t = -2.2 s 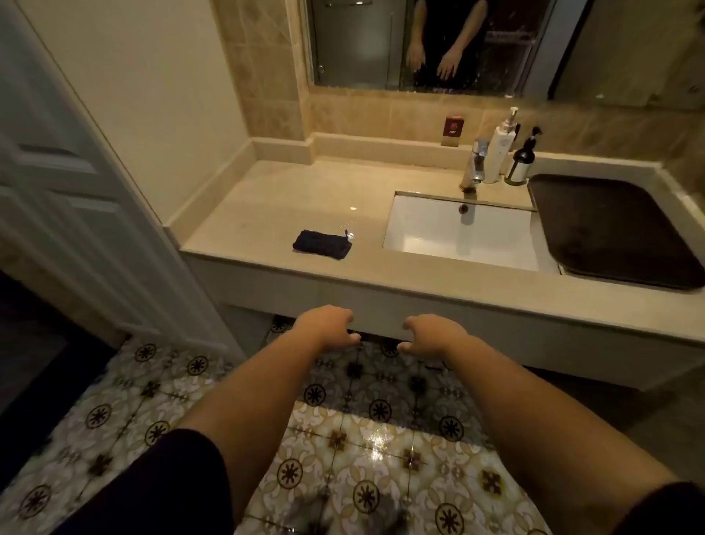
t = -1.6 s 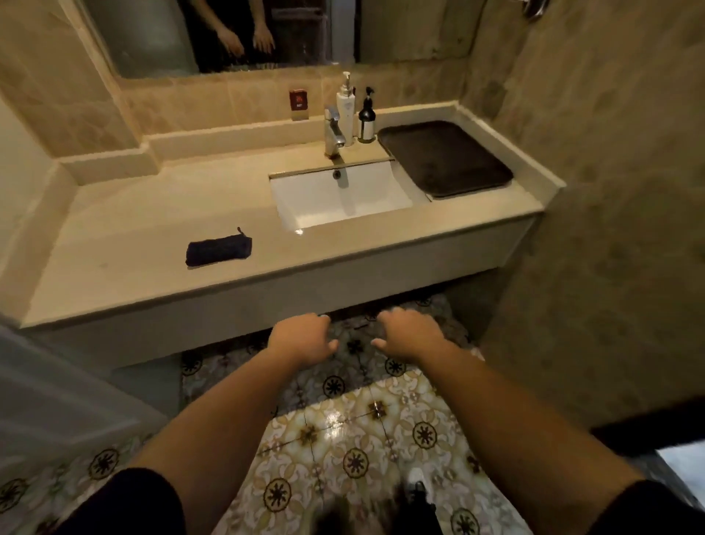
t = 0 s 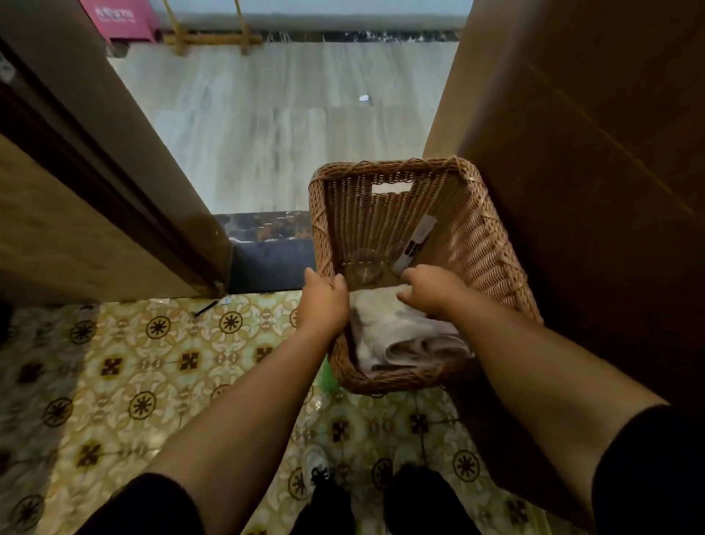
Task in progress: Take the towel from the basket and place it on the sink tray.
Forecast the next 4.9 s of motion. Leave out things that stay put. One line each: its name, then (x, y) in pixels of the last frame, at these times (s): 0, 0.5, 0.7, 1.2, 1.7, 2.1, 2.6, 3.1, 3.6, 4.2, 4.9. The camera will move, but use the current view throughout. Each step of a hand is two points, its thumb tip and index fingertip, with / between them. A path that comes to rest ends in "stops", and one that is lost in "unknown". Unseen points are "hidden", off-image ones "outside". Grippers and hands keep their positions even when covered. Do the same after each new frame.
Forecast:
white towel: (399, 329) (401, 332) (402, 333) (404, 336) (425, 313) (509, 222) outside outside outside outside outside
left hand: (337, 275)/(309, 267) (337, 271)/(326, 263) (337, 272)/(326, 264) (339, 270)/(329, 269) (333, 263)/(316, 270) (365, 266)/(391, 265) outside outside outside outside outside

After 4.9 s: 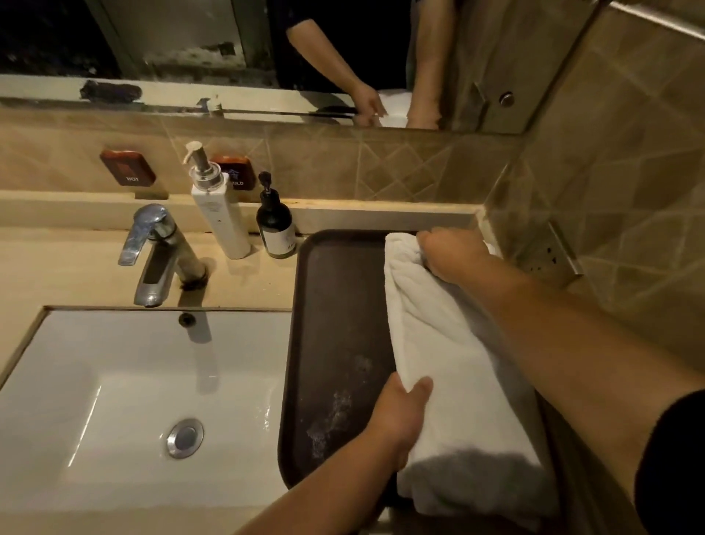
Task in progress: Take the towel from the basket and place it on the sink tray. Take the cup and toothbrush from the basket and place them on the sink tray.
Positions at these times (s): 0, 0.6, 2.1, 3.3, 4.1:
white towel: (463, 381) (462, 380) (459, 353) stops
left hand: (426, 375)/(424, 372) (421, 388)/(397, 358) outside unknown
right hand: (426, 249)/(425, 241) (420, 265)/(433, 242) outside unknown

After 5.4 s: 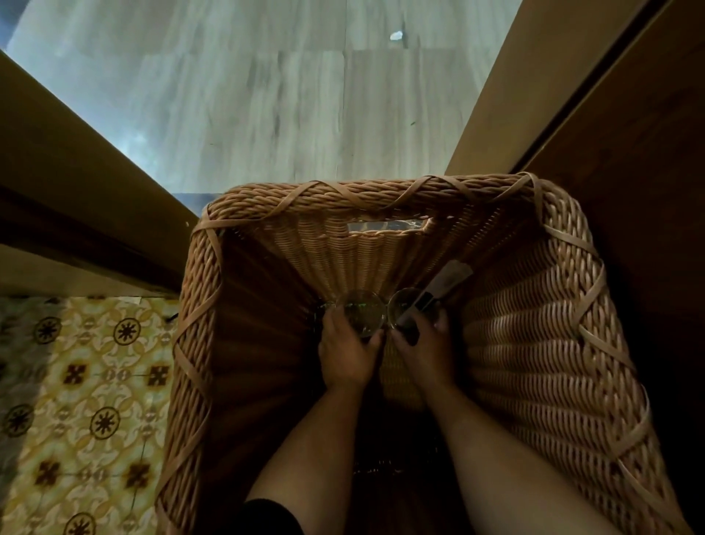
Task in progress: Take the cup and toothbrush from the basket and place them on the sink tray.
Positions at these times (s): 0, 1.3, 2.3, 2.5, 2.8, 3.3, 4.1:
clear plastic cup: (361, 314) outside outside outside outside outside outside
clear plastic cup: (412, 312) outside outside outside outside outside outside
wrapped toothbrush: (433, 292) outside outside outside outside outside outside
left hand: (381, 331)/(343, 301) outside unknown
right hand: (392, 330)/(409, 309) outside outside outside outside outside outside

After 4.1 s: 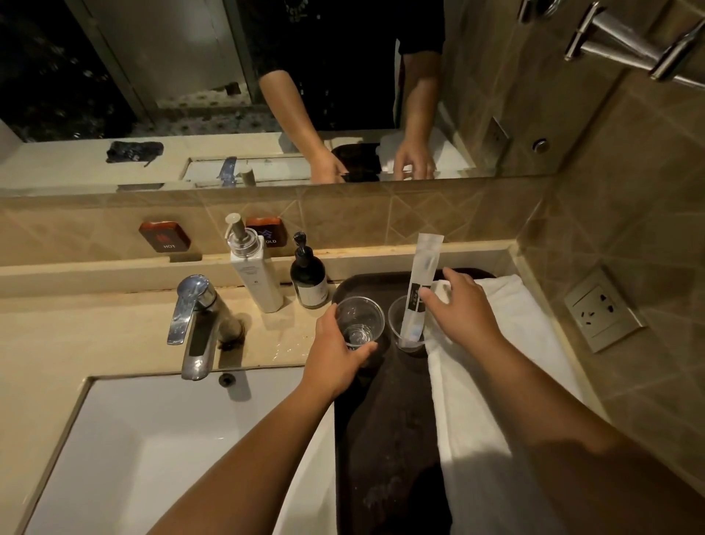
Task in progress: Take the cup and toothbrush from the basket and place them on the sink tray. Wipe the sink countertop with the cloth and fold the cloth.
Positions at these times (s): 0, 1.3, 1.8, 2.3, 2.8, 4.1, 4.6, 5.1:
wrapped toothbrush: (420, 291) (397, 463) (393, 464) (393, 464) (388, 468) (388, 468) (388, 468) hidden
left hand: (377, 343)/(338, 302) (387, 471)/(390, 467) (382, 492)/(386, 486) (380, 497)/(383, 473) (374, 439)/(366, 434) outside/(264, 510) outside outside
right hand: (422, 286)/(444, 266) (398, 420)/(400, 418) (403, 417)/(405, 425) (404, 420)/(408, 432) (397, 425)/(402, 418) (327, 522)/(348, 457) outside outside

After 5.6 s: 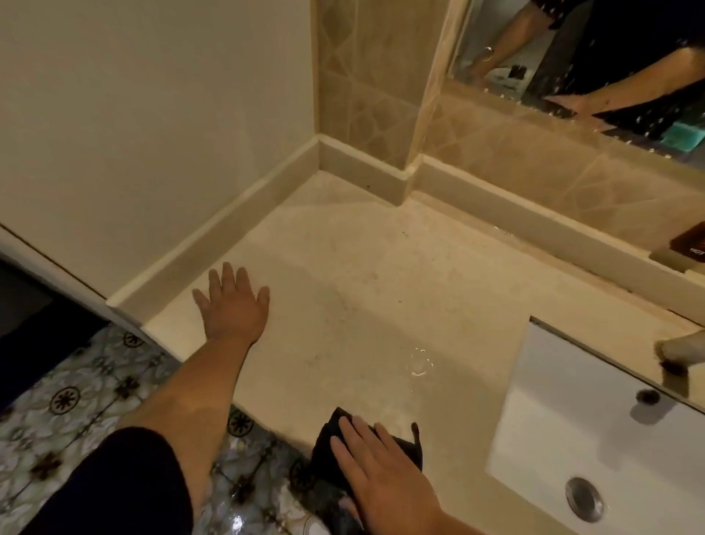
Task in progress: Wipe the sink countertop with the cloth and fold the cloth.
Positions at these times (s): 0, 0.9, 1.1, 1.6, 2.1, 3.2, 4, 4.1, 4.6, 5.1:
dark cloth: (358, 452) (365, 217) (339, 256) outside (513, 273) (334, 461) (507, 308) (534, 267) (474, 289) (358, 521)
right hand: (339, 511)/(338, 454) (364, 226)/(367, 212) (342, 269)/(340, 252) outside/(258, 519) (534, 258)/(516, 246) (339, 488)/(325, 445) (519, 294)/(503, 282) (539, 253)/(530, 250) (476, 305)/(479, 287) outside/(346, 512)

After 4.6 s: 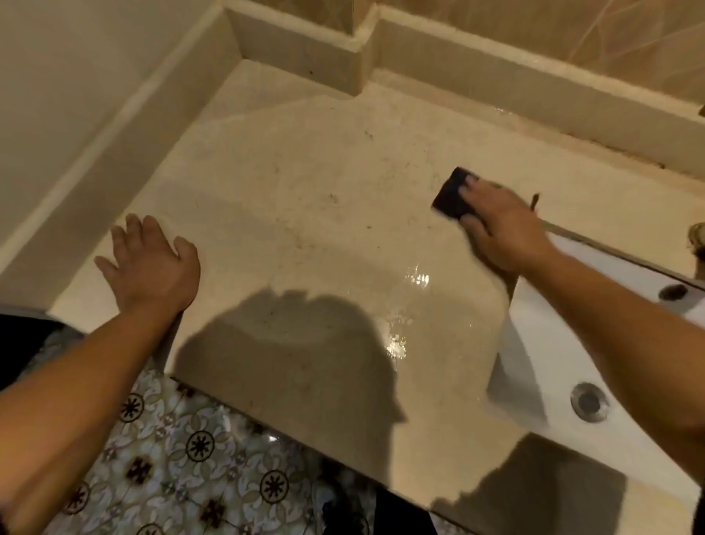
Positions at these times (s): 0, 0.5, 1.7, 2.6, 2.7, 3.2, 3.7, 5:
dark cloth: (463, 196) (343, 487) (480, 124) outside outside outside outside (423, 270)
left hand: (177, 243)/(143, 223) (177, 242)/(143, 221) (178, 242)/(145, 222) (216, 304)/(204, 276) (243, 371)/(252, 334) unknown
right hand: (466, 217)/(469, 192) (351, 528)/(326, 482) (479, 138)/(486, 117) outside/(296, 520) outside/(298, 534) outside outside (485, 347)/(480, 334)

